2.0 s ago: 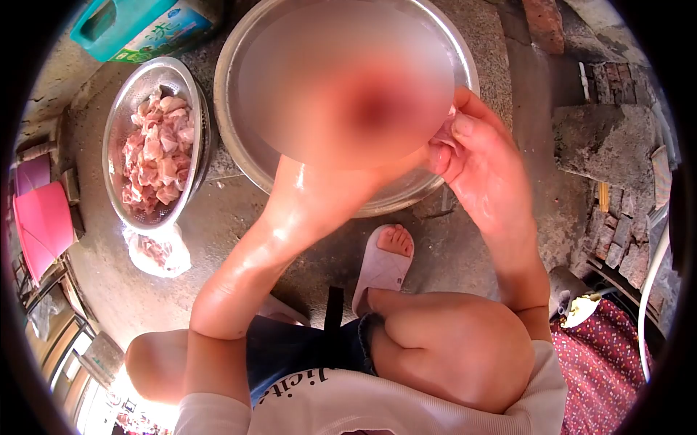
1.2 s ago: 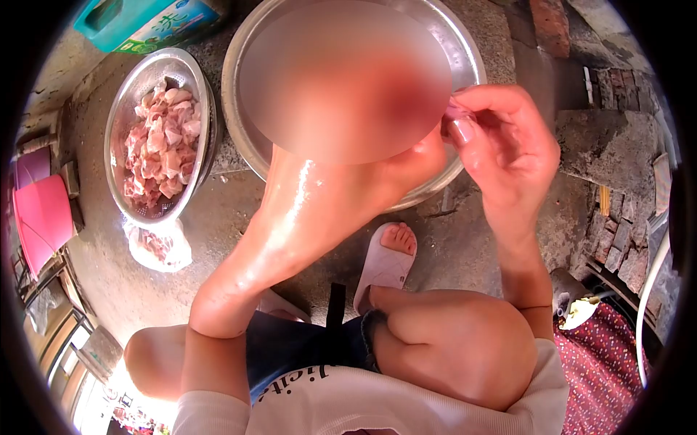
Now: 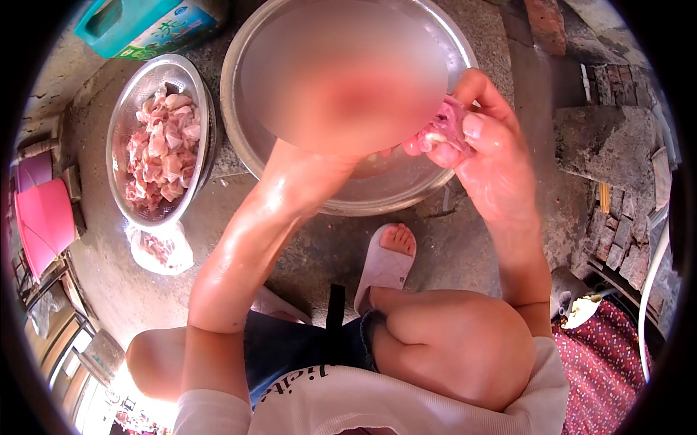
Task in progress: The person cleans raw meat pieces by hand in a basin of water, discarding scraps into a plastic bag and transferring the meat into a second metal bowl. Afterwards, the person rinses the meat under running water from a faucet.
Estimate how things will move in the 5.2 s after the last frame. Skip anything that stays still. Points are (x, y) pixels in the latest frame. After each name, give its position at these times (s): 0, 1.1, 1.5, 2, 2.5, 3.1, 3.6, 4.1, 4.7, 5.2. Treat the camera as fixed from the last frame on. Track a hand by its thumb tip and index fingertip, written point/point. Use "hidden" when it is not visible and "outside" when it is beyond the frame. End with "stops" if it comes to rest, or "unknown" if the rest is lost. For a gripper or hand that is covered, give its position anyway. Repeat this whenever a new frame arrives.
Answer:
small dark red meat piece: (442, 126) (396, 113) (352, 159) (396, 161) (393, 162) (394, 155) (396, 162) (414, 195) hidden hidden
left hand: (407, 106)/(427, 113) (132, 245)/(127, 244) (92, 200)/(94, 170) (360, 201)/(363, 160) (361, 211)/(355, 162) (341, 177)/(335, 157) (349, 170)/(359, 149) (334, 147)/(347, 136) (361, 172)/(364, 143) (367, 172)/(379, 139)
right hand: (466, 121)/(456, 111) (407, 114)/(393, 94) (364, 156)/(350, 133) (418, 152)/(399, 121) (422, 155)/(401, 126) (421, 156)/(399, 125) (408, 164)/(412, 133) (401, 197)/(420, 214) (403, 154)/(395, 121) (404, 167)/(396, 127)

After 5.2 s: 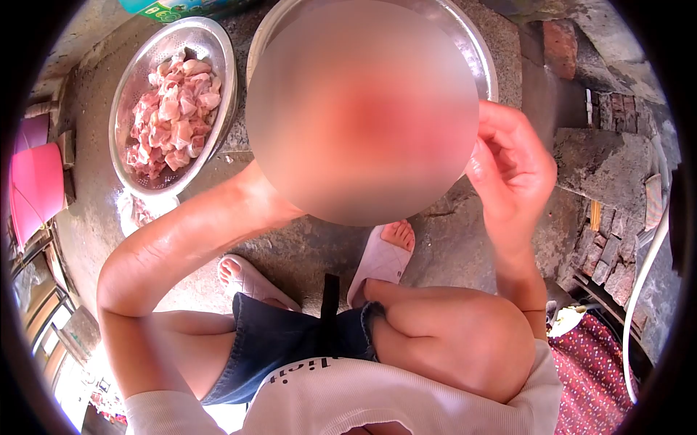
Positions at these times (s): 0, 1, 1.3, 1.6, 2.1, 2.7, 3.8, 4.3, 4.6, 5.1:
left hand: (434, 146)/(436, 122) (424, 138)/(429, 132) (399, 146)/(401, 149) (405, 155)/(410, 163) (423, 156)/(415, 167) (439, 169)/(446, 183) (445, 173)/(436, 165) (442, 112)/(443, 139) (446, 104)/(438, 127) (448, 154)/(447, 115)
right hand: (459, 149)/(457, 114) (443, 143)/(456, 110) (429, 153)/(428, 131) (420, 159)/(424, 141) (458, 164)/(449, 137) (479, 167)/(473, 151) (471, 166)/(475, 137) (478, 162)/(480, 141) (466, 152)/(473, 115) (467, 147)/(463, 112)

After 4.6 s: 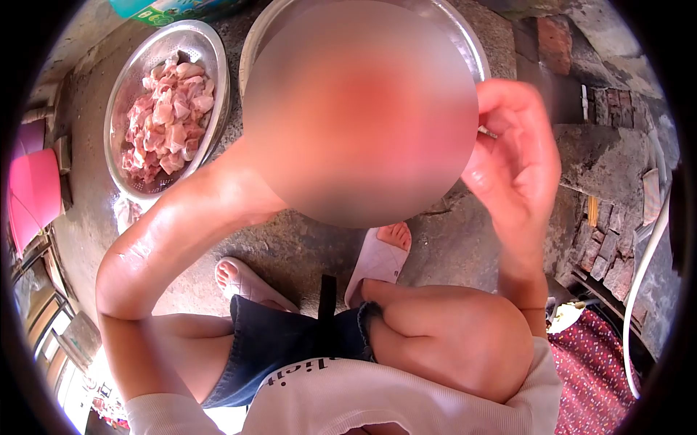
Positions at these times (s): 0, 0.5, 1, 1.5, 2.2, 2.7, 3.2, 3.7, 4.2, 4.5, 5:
left hand: (436, 102)/(429, 126) (439, 153)/(438, 113) (442, 144)/(439, 124) (436, 153)/(444, 127) (424, 153)/(440, 128) (435, 152)/(445, 122) (418, 140)/(444, 115) (396, 126)/(426, 112) (418, 122)/(430, 100) (430, 140)/(433, 116) (449, 144)/(450, 132)
right hand: (457, 150)/(465, 113) (459, 145)/(455, 110) (473, 145)/(470, 104) (464, 156)/(472, 127) (467, 149)/(469, 120) (487, 143)/(480, 126) (473, 149)/(480, 132) (461, 148)/(474, 134) (477, 159)/(524, 124) (477, 164)/(538, 126) (489, 149)/(501, 93)

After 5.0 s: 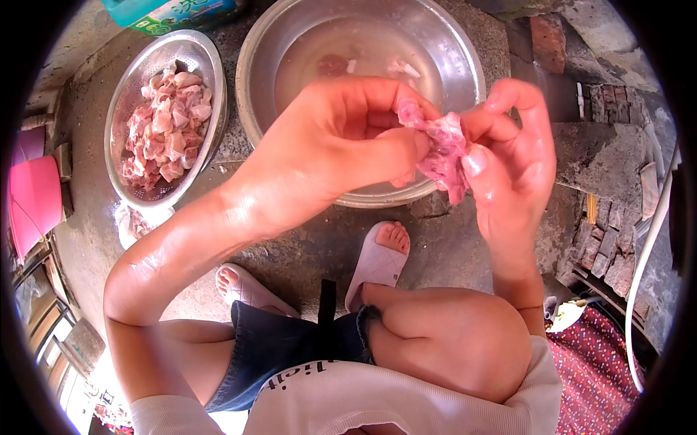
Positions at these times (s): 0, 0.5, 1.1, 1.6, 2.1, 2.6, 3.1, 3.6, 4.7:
small dark red meat piece: (441, 149) (438, 137) (414, 108) (387, 100) (374, 96) (436, 113) (447, 120) (437, 120) (440, 115)
left hand: (433, 146)/(436, 135) (431, 135)/(430, 118) (378, 76)/(394, 89) (353, 70)/(352, 73) (376, 80)/(384, 86) (440, 93)/(454, 97) (443, 117)/(444, 93) (447, 127)/(442, 98) (448, 130)/(445, 102)
right hand: (474, 149)/(486, 94) (469, 150)/(489, 93) (439, 113)/(430, 89) (457, 73)/(453, 66) (468, 92)/(464, 88) (449, 135)/(461, 112) (464, 138)/(472, 118) (466, 130)/(468, 115) (470, 133)/(468, 119)

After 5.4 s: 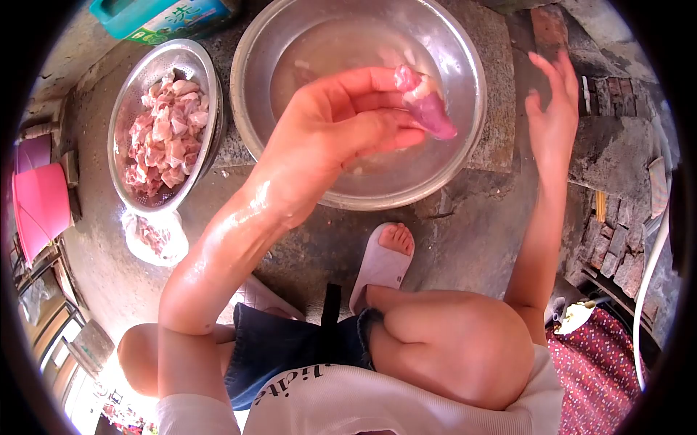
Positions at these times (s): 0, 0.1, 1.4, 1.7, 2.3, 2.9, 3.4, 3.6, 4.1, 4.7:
small dark red meat piece: (427, 104) (429, 102) hidden hidden (351, 79) (355, 70) (357, 67) (361, 68) (360, 73) (371, 83)
handful of pale pink meat chunks: hidden hidden (377, 124) (407, 88) (358, 116) (350, 118) (351, 120) (351, 121) (370, 113) (365, 125)
left hand: (399, 116)/(414, 80) (401, 117)/(415, 81) (325, 112)/(332, 86) (360, 103)/(365, 104) (306, 68)/(354, 42) (283, 65)/(346, 29) (282, 65)/(352, 31) (291, 64)/(358, 33) (307, 71)/(366, 45) (302, 70)/(371, 41)
right hand: (533, 82)/(534, 63) (500, 95)/(503, 65) (389, 141)/(371, 113) (405, 86)/(395, 71) (413, 92)/(402, 72) (410, 103)/(404, 99) (371, 145)/(368, 124) (359, 156)/(347, 138) (415, 98)/(413, 89) (518, 74)/(499, 51)

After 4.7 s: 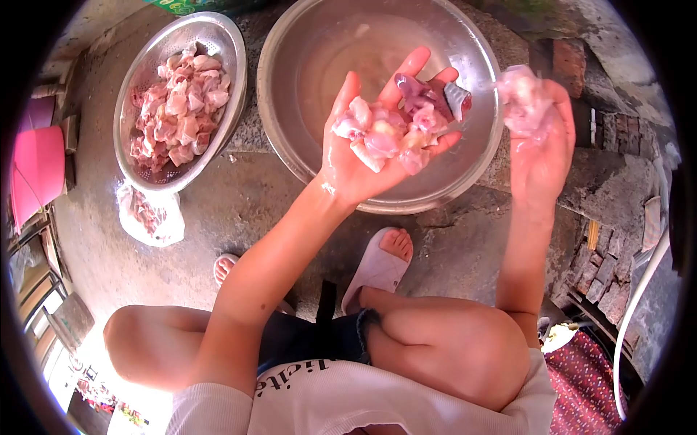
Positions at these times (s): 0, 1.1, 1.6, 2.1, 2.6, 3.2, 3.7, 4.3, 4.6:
small dark red meat piece: (418, 94) (139, 32) hidden hidden hidden hidden hidden hidden hidden
handful of pale pink meat chunks: (392, 130) (119, 63) hidden hidden hidden hidden hidden hidden hidden
handful of pink meat chunks with a gray piece: hidden hidden hidden hidden (429, 130) (413, 135) (407, 136) (138, 107) hidden
left hand: (356, 67)/(422, 52) (133, 10)/(168, 14) (360, 52)/(356, 45) (357, 152)/(363, 141) (378, 78)/(419, 92) (387, 82)/(438, 76) (376, 81)/(434, 63) (153, 86)/(158, 86) (311, 41)/(306, 33)
right hand: (551, 112)/(538, 87) (490, 71)/(482, 65) (398, 65)/(404, 51) (414, 159)/(402, 140) (443, 149)/(427, 113) (518, 93)/(487, 75) (503, 82)/(488, 77) (447, 92)/(445, 87) (412, 85)/(425, 80)

